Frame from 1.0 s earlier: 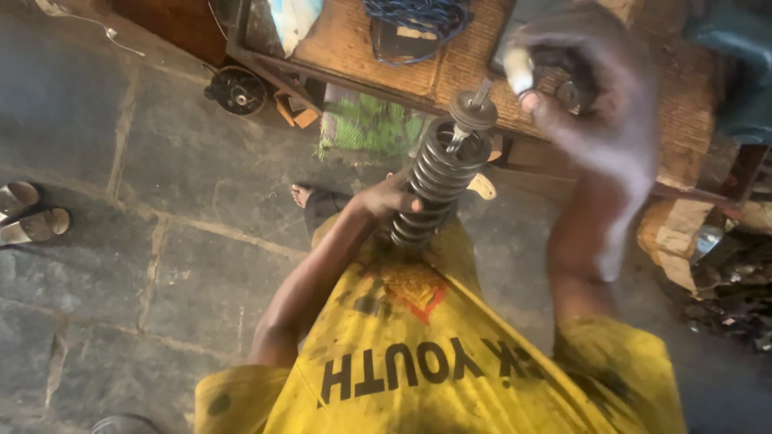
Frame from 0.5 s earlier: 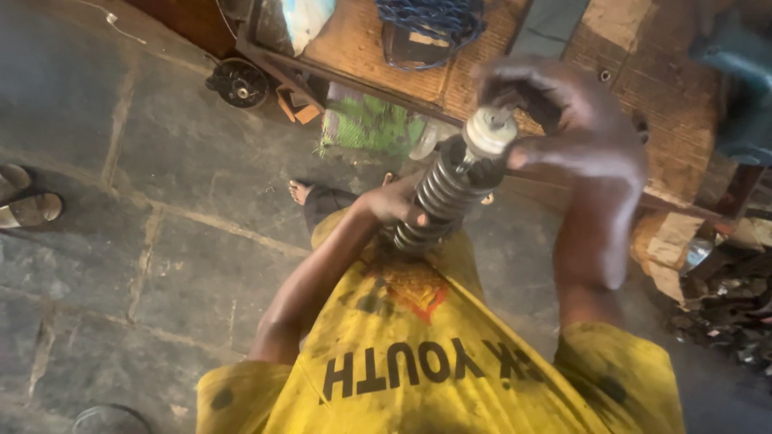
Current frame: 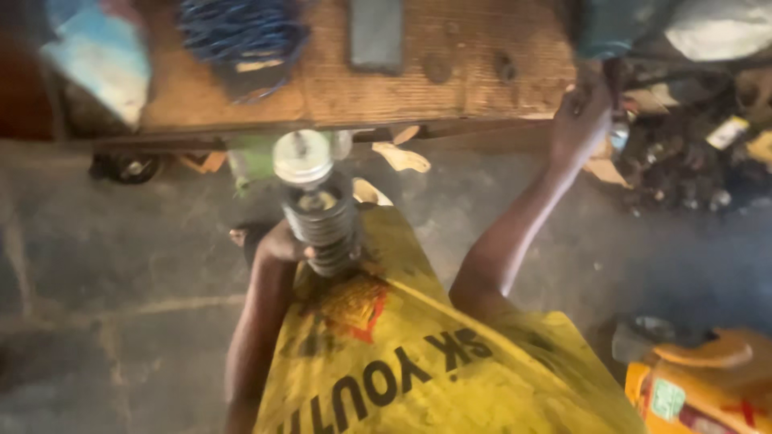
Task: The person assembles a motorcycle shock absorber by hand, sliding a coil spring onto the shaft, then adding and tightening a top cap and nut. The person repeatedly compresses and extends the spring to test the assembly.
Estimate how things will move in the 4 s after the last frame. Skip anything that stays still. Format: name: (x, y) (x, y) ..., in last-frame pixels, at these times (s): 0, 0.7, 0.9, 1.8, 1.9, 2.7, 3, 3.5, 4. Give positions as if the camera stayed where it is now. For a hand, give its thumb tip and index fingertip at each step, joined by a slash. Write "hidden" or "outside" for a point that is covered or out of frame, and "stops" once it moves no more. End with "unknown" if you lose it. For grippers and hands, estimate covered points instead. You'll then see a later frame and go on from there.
shock absorber with coil spring: (322, 221) (358, 217) (361, 220) (363, 228) (362, 231) (346, 229) (347, 228) (365, 224) (369, 234)
white round bushing: (302, 157) (360, 147) (366, 145) (376, 161) (371, 168) (340, 168) (337, 159) (373, 158) (378, 175)
flat metal washer cap: (437, 66) (437, 66) (434, 116) (348, 160) (342, 170) (335, 148) (334, 141) (372, 141) (378, 160)
small dark cylindrical nut: (504, 68) (504, 68) (504, 68) (504, 68) (504, 68) (504, 68) (509, 90) (462, 100) (282, 242)
left hand: (307, 255)/(339, 208) (346, 253)/(372, 203) (346, 254)/(376, 203) (349, 265)/(373, 194) (350, 267)/(376, 199) (335, 263)/(362, 206) (334, 259)/(366, 210) (349, 260)/(379, 206) (356, 270)/(384, 211)
right hand: (578, 89)/(593, 65) (438, 104)/(456, 87) (448, 101)/(439, 80) (371, 175)/(353, 135) (364, 182)/(349, 147) (526, 103)/(544, 72) (505, 92)/(509, 66) (472, 101)/(473, 76) (384, 195)/(348, 164)

